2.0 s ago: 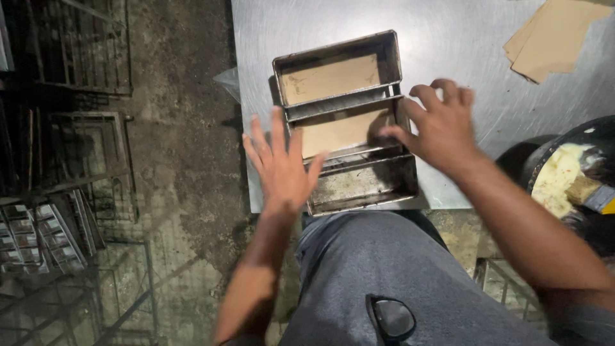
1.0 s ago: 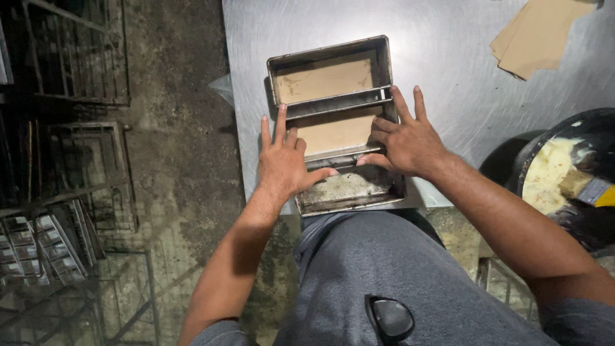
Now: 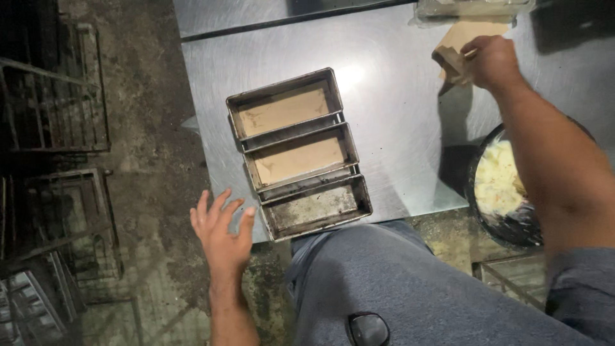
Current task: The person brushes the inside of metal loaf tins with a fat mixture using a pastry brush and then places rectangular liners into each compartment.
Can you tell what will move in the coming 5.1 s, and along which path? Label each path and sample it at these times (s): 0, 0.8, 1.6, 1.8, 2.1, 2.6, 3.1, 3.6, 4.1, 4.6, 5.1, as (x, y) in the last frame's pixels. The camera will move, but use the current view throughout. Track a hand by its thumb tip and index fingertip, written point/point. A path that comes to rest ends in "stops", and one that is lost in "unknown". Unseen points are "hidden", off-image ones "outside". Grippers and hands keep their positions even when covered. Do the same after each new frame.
worn silver triple loaf tin: (299, 156) (299, 156) (299, 156) (299, 156) (299, 156) (299, 156) (299, 156) (299, 156) (299, 156) (299, 156) (286, 139)
brown rectangular paper liner: (455, 63) (479, 51) (360, 157) (359, 190) (347, 253) (325, 203) (309, 195) (311, 194) (312, 192) (315, 191) (301, 190)
brown rectangular paper liner: (300, 161) (300, 161) (300, 161) (300, 161) (300, 161) (300, 161) (300, 161) (300, 161) (300, 161) (300, 161) (286, 145)
left hand: (255, 211)/(245, 203) (253, 200)/(247, 192) (366, 183)/(359, 159) (346, 213)/(350, 206) (316, 269)/(322, 261) (278, 218)/(273, 217) (294, 235)/(277, 212) (314, 237)/(283, 204) (315, 232)/(281, 206) (315, 232)/(282, 207) (257, 182)/(239, 178)
right hand: (462, 65)/(463, 53) (468, 60)/(483, 53) (392, 165)/(358, 152) (373, 222)/(374, 171) (374, 255)/(377, 242) (356, 194)/(363, 187) (342, 184)/(345, 179) (333, 229)/(341, 192) (332, 223)/(348, 191) (333, 224)/(351, 195) (357, 207)/(366, 178)

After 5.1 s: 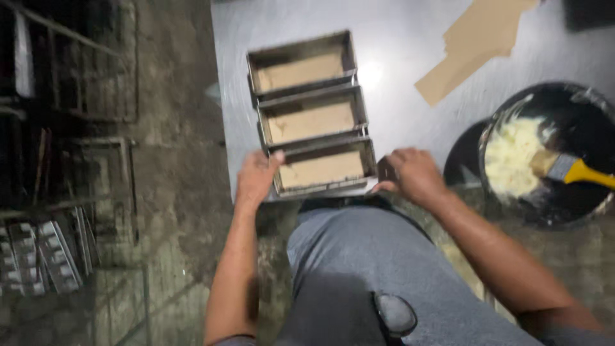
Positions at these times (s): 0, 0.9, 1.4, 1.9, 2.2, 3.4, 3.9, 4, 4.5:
worn silver triple loaf tin: (311, 116) outside outside stops
dark triple loaf tin: hidden hidden hidden hidden outside (289, 115) (291, 115) (294, 115) (304, 120)
yellow-handled pastry brush: (577, 170) (577, 170) (577, 170) (577, 170) (577, 170) (553, 164) (574, 147) (555, 152) (544, 129)
brown rectangular paper liner: (322, 170) outside outside stops
brown rectangular paper liner: (311, 122) outside outside stops
left hand: (281, 158)/(263, 154) outside outside (230, 166)/(222, 169) (204, 191)/(200, 191) (260, 153)/(243, 143) (303, 137)/(234, 135) (305, 137)/(236, 135) (300, 148)/(248, 97)
right hand: (378, 189)/(388, 160) (423, 192)/(442, 177) outside outside outside (611, 171)/outside (593, 155)/(604, 150) (578, 157)/(591, 151) (562, 154)/(568, 146)

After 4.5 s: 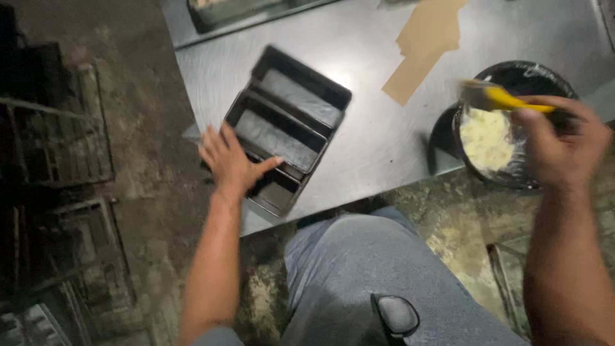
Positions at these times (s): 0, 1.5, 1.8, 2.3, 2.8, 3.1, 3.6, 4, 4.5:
dark triple loaf tin: (279, 135) (278, 164) (277, 166) (276, 166) (275, 160) (276, 154) (272, 160) (278, 157) (278, 158)
yellow-handled pastry brush: (500, 98) (322, 151) (323, 139) (319, 122) (517, 107) (521, 128) (498, 106) (344, 124) (317, 114)
left hand: (280, 162)/(221, 123) (279, 149)/(247, 122) (278, 150)/(246, 123) (275, 152)/(242, 122) (268, 144)/(240, 117) (263, 138)/(238, 114) stops
right hand: (520, 116)/(523, 108) (336, 161)/(333, 150) (341, 154)/(332, 141) (339, 143)/(323, 135) (514, 135)/(521, 122) (522, 146)/(529, 138) (515, 119)/(519, 116) (361, 127)/(357, 120) (331, 122)/(328, 123)

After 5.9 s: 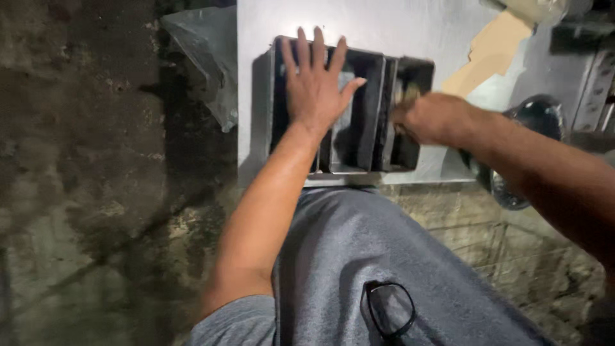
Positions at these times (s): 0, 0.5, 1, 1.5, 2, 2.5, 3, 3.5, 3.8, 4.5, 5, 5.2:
dark triple loaf tin: (350, 108) (344, 110) (384, 105) (398, 104) (377, 101) (366, 102) (377, 104) (388, 102) (391, 96) (400, 103) (401, 102) (392, 103)
yellow-handled pastry brush: (407, 98) (395, 105) outside (559, 130) (385, 94) (371, 142) (373, 131) (386, 62) (398, 58) (392, 130) (388, 107) (399, 141)
left hand: (365, 80)/(342, 36) (356, 78)/(337, 34) (354, 64)/(336, 15) (342, 42)/outside (339, 64)/(312, 13) (340, 70)/(312, 18) (342, 73)/(316, 17) (333, 59)/(318, 15) (335, 63)/(318, 16) (336, 62)/(322, 11) (343, 64)/(331, 12) (347, 65)/(333, 11)
right hand: (409, 118)/(400, 112) (392, 132)/(396, 125) outside (578, 141)/(579, 138) (401, 125)/(397, 102) (392, 136)/(380, 115) (387, 126)/(381, 119) (391, 101)/(387, 79) (400, 108)/(400, 86) (414, 101)/(404, 102) (408, 106)/(396, 105) (410, 118)/(397, 119)

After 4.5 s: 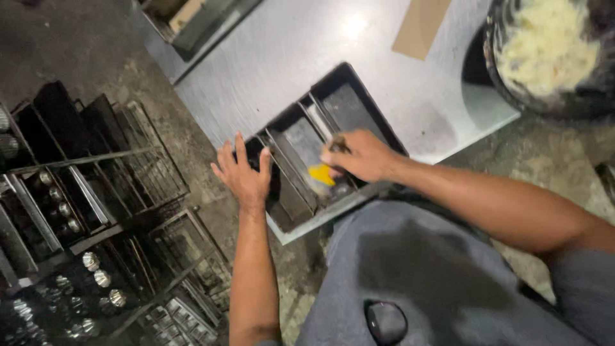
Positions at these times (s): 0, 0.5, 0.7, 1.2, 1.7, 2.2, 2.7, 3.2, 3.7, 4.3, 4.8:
dark triple loaf tin: (312, 154) (310, 154) (303, 159) (304, 164) (318, 163) (304, 163) (291, 159) (290, 143) (290, 143) (287, 154) (288, 151)
yellow-handled pastry brush: (322, 174) (311, 159) (328, 181) (325, 192) (297, 140) (315, 129) (340, 113) outside (343, 117) (244, 180) (293, 209)
left hand: (270, 150)/(240, 134) (275, 148)/(244, 131) (275, 147)/(242, 131) (282, 151)/(245, 131) (288, 148)/(252, 130) (280, 151)/(246, 133) (260, 151)/(221, 140) (207, 182)/(191, 190) (232, 174)/(221, 168) (241, 165)/(229, 155) (242, 162)/(228, 152)
right hand: (322, 145)/(322, 146) (319, 152)/(324, 148) (316, 164)/(325, 161) (305, 178)/(324, 169) (320, 167)/(316, 159) (301, 208)/(308, 195) (374, 149)/(351, 121) outside (384, 108)/(379, 99) (265, 193)/(256, 183) (294, 201)/(292, 187)

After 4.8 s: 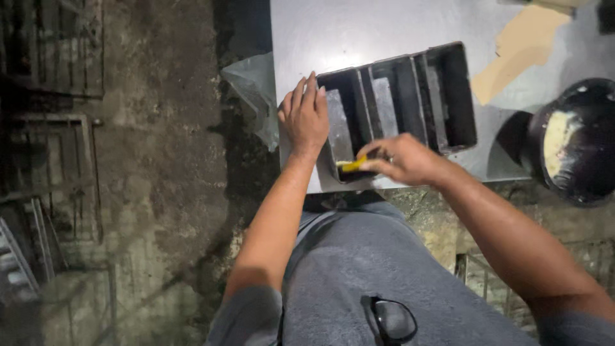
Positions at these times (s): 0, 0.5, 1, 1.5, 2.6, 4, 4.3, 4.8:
dark triple loaf tin: (394, 111) (399, 109) (396, 109) (399, 105) (416, 91) (411, 107) (391, 106) (435, 86)
yellow-handled pastry brush: (354, 165) (351, 148) (344, 99) (343, 85) (356, 116) hidden (340, 137) outside
left hand: (323, 92)/(313, 74) (320, 90)/(311, 71) (303, 93)/(297, 74) (308, 91)/(302, 72) (314, 83)/(309, 62) (344, 81)/(334, 62) (322, 89)/(320, 73) (311, 75)/(297, 57)
right hand: (365, 159)/(362, 145) (364, 157)/(359, 143) (360, 127)/(348, 115) (354, 111)/(352, 91) (367, 110)/(365, 115) (354, 158)/(356, 149) (352, 152)/(365, 143) outside

